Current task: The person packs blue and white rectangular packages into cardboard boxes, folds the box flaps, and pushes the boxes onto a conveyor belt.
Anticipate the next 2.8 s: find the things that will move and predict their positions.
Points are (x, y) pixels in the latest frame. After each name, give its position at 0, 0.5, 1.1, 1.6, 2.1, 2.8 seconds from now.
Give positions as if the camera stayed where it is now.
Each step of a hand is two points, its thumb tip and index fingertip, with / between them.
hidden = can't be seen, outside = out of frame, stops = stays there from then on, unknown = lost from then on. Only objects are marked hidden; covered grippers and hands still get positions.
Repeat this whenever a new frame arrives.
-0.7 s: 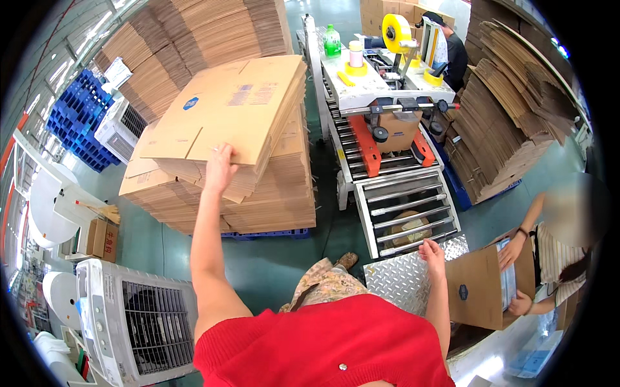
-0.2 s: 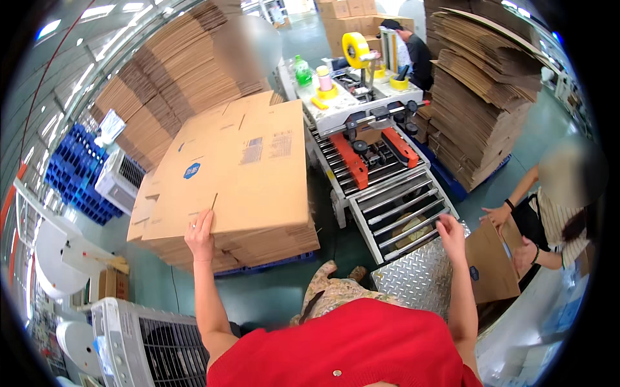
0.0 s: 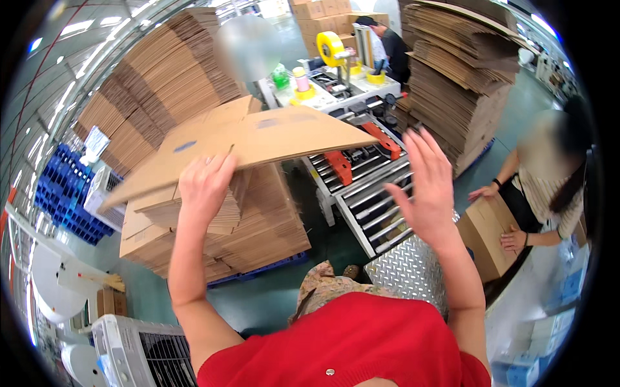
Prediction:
brown cardboard box with blue logo: (235, 142) (435, 199) (446, 245) (456, 235) (429, 237) (439, 263)
left hand: (221, 170)/(229, 161) (398, 132)/(398, 122) (441, 185)/(427, 159) (402, 183)/(422, 148) (390, 248)/(393, 243) (423, 219)/(430, 213)
right hand: (397, 186)/(410, 137) (489, 240)/(502, 246) (471, 282)/(486, 279) (502, 284)/(510, 275) (402, 245)/(409, 225) (464, 282)/(478, 276)

